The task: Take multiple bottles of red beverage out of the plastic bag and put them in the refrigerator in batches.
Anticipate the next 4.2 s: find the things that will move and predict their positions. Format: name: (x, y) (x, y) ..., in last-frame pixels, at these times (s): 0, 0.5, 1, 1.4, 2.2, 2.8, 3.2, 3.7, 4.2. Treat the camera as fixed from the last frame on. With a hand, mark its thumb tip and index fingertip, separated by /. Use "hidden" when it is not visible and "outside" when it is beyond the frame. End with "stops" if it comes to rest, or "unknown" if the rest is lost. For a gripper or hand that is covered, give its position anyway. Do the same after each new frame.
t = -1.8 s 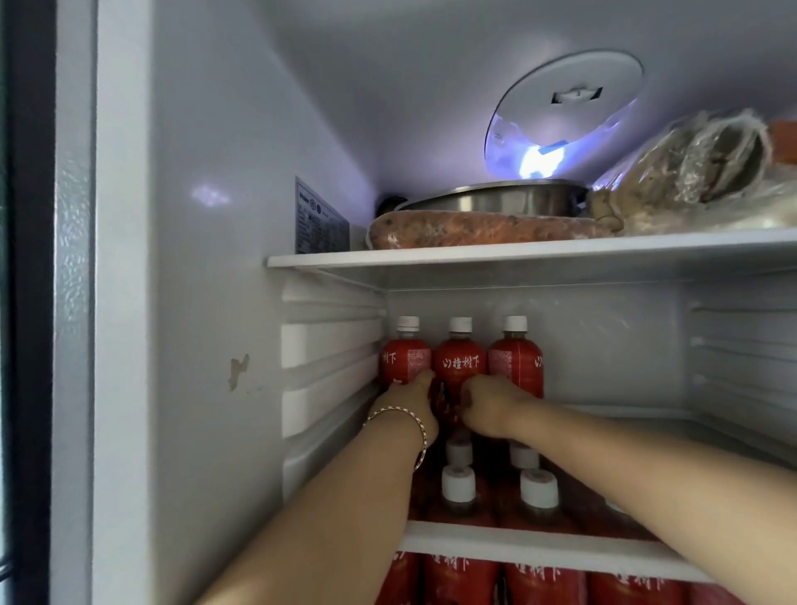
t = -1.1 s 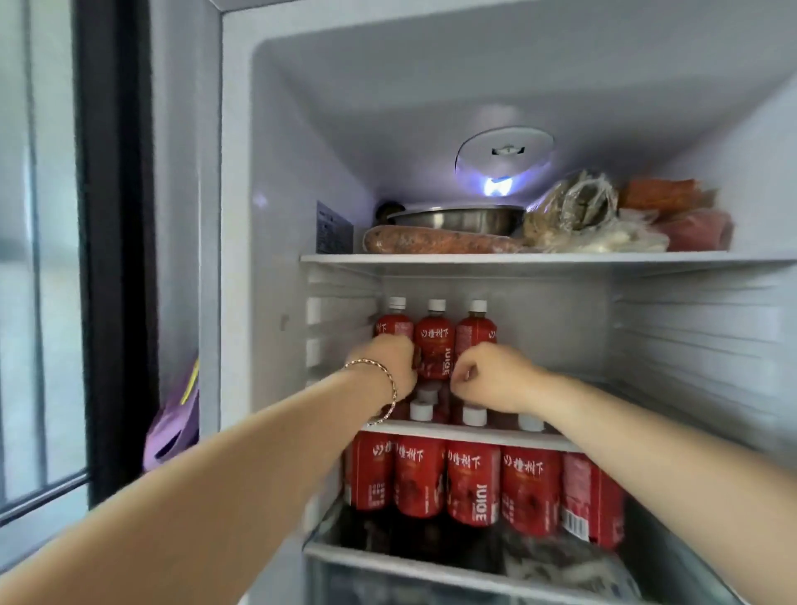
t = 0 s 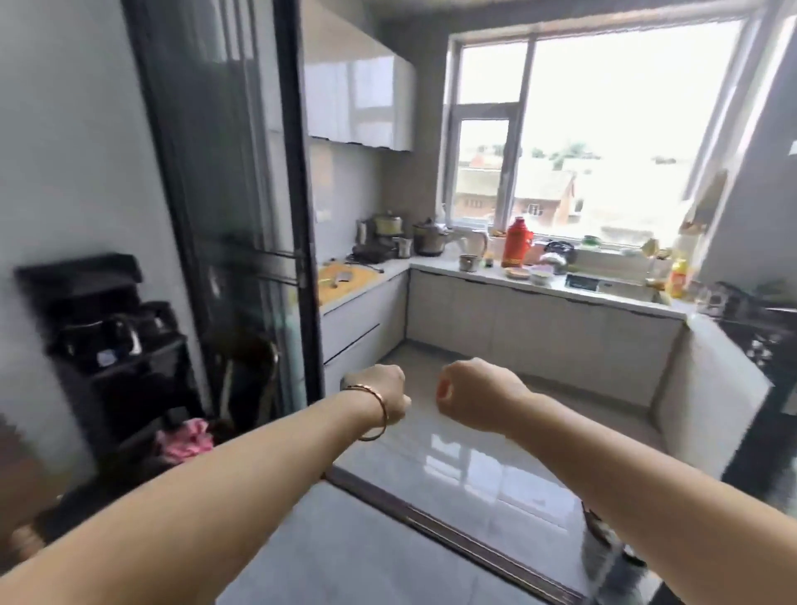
left hand: (406, 391)/(398, 393) outside outside outside outside outside outside outside outside
right hand: (443, 385)/(440, 395) outside/(2, 464) outside outside outside outside outside outside outside

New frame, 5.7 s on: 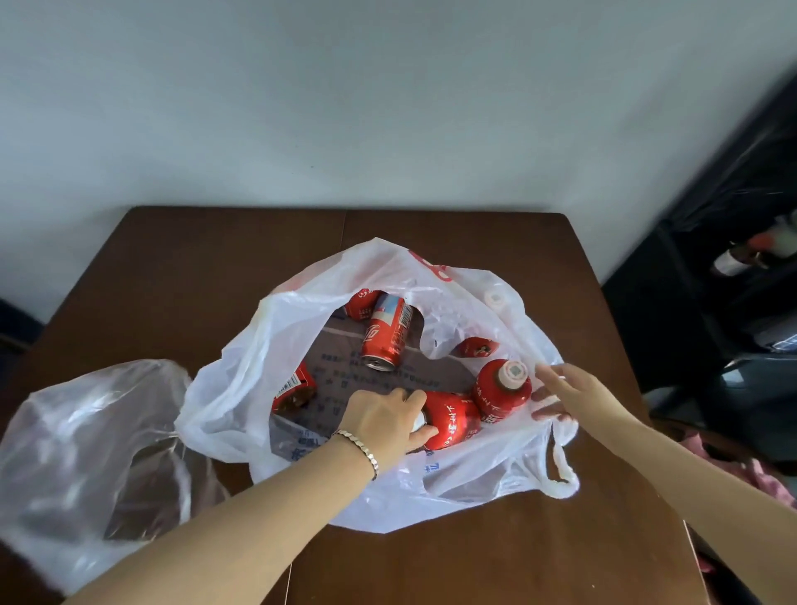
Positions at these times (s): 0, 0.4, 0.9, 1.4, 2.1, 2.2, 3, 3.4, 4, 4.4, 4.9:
red juice bottle with white cap: hidden hidden (362, 463) outside hidden hidden hidden hidden hidden hidden hidden
red juice bottle with white cap: (448, 419) (444, 422) (431, 386) outside hidden hidden hidden hidden hidden hidden hidden
red juice bottle with white cap: (502, 389) (498, 392) (518, 416) outside hidden hidden hidden hidden hidden hidden hidden
left hand: (438, 418)/(426, 376) (440, 420)/(421, 376) (443, 369)/(417, 323) outside/(750, 583) unknown
right hand: (528, 369)/(532, 379) (479, 368)/(497, 347) (494, 363)/(522, 351) outside unknown

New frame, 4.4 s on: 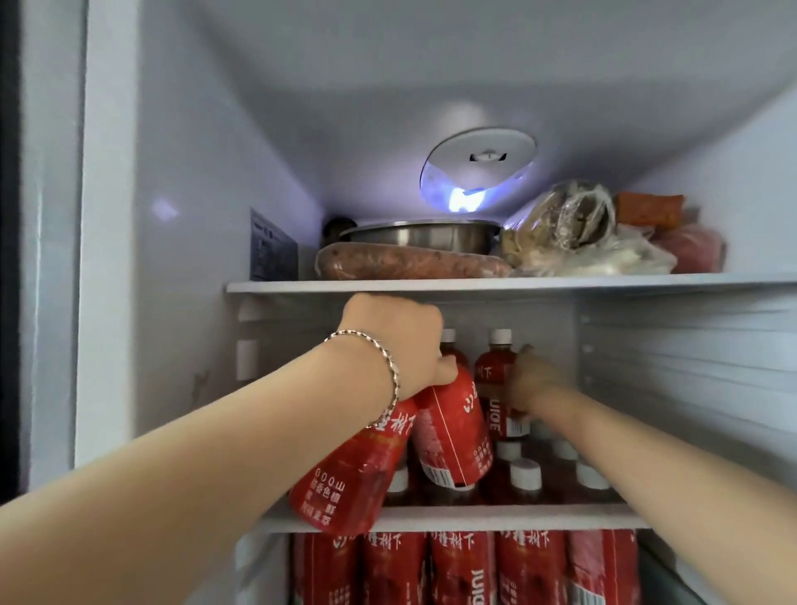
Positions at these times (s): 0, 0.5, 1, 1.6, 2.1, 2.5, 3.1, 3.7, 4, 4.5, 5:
red juice bottle with white cap: (352, 464) (347, 462) (378, 440) (380, 428) (361, 396) (359, 391) (354, 369) (505, 442) hidden hidden hidden
red juice bottle with white cap: (450, 424) (444, 421) (548, 379) (534, 370) (535, 375) (536, 373) (549, 379) (549, 379) hidden hidden hidden
left hand: (464, 343)/(430, 325) (455, 343)/(419, 324) (419, 313)/(383, 333) (413, 391)/(376, 339) (375, 404)/(352, 345) (370, 416)/(355, 344) (370, 413)/(371, 363) unknown
right hand: (472, 388)/(513, 362) (422, 443)/(410, 363) (515, 367)/(549, 342) (468, 382)/(547, 337) (499, 404)/(509, 358) (497, 402)/(499, 391) (498, 427)/(499, 434) outside unknown

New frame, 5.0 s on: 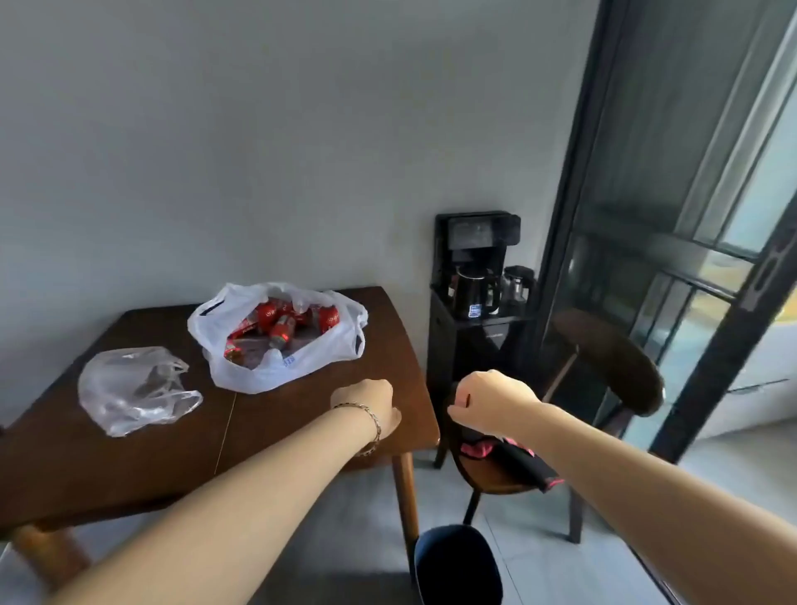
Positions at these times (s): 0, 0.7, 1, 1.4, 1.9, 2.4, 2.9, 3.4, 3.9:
red juice bottle with white cap: (265, 316) (265, 316) (265, 316) (265, 316) (265, 316) (253, 320) (251, 343) (266, 355) (278, 354)
white plastic shopping bag: (279, 337) (279, 337) (279, 337) (282, 341) (271, 316) (264, 317) (256, 318) stops
left hand: (396, 400)/(385, 400) (285, 328)/(284, 326) (244, 317)/(239, 289) (240, 335)/(225, 309) (207, 308)/(221, 298) (199, 338)/(208, 318) (210, 353)/(222, 345) (239, 336)/(243, 336) (272, 337)/(271, 327)
right hand: (448, 405)/(463, 423) (331, 327)/(332, 334) (281, 308)/(283, 305) (262, 325)/(260, 306) (270, 274)/(265, 273) (242, 301)/(242, 298) (235, 321)/(240, 319) (250, 331)/(258, 328) (266, 341)/(267, 334)

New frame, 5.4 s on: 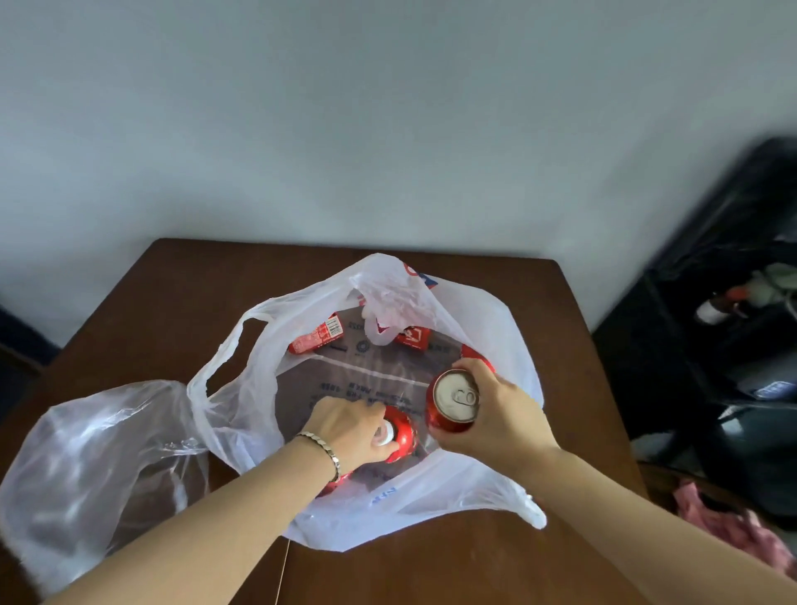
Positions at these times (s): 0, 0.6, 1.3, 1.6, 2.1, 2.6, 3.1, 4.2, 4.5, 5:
red juice bottle with white cap: (394, 434) (501, 509) hidden hidden hidden hidden hidden hidden hidden hidden
red juice bottle with white cap: (333, 482) (349, 568) hidden hidden hidden hidden hidden hidden hidden hidden
red and light blue cola can: (452, 402) (595, 465) hidden hidden hidden hidden hidden hidden hidden hidden
left hand: (404, 432)/(380, 397) (558, 503)/(506, 422) unknown
right hand: (426, 431)/(445, 365) (544, 510)/(608, 427) unknown

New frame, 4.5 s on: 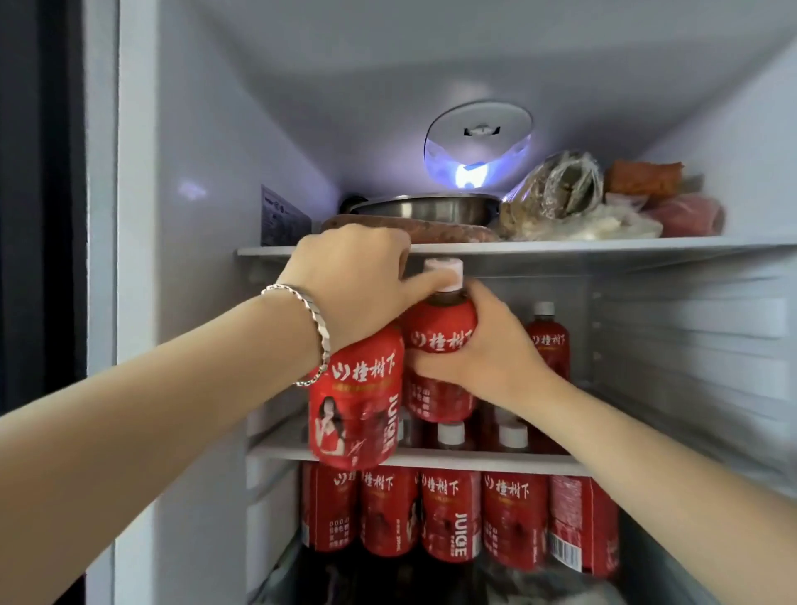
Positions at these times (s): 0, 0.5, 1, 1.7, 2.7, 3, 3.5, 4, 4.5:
red juice bottle with white cap: (440, 347) (502, 380) (534, 363) (509, 356) (526, 342) (526, 342) hidden hidden hidden
red juice bottle with white cap: (356, 389) (432, 392) (466, 371) (471, 348) (471, 348) (471, 348) hidden hidden hidden
red and light blue cola can: hidden hidden (404, 352) (407, 358) (431, 348) (431, 348) hidden hidden hidden
left hand: (461, 263)/(389, 273) (478, 277)/(446, 295) (482, 356)/(453, 321) (417, 374)/(396, 307) (395, 395)/(388, 406) outside unknown
right hand: (398, 356)/(426, 294) (465, 378)/(496, 325) (445, 398)/(488, 328) (443, 399)/(487, 326) (437, 407)/(438, 404) outside unknown

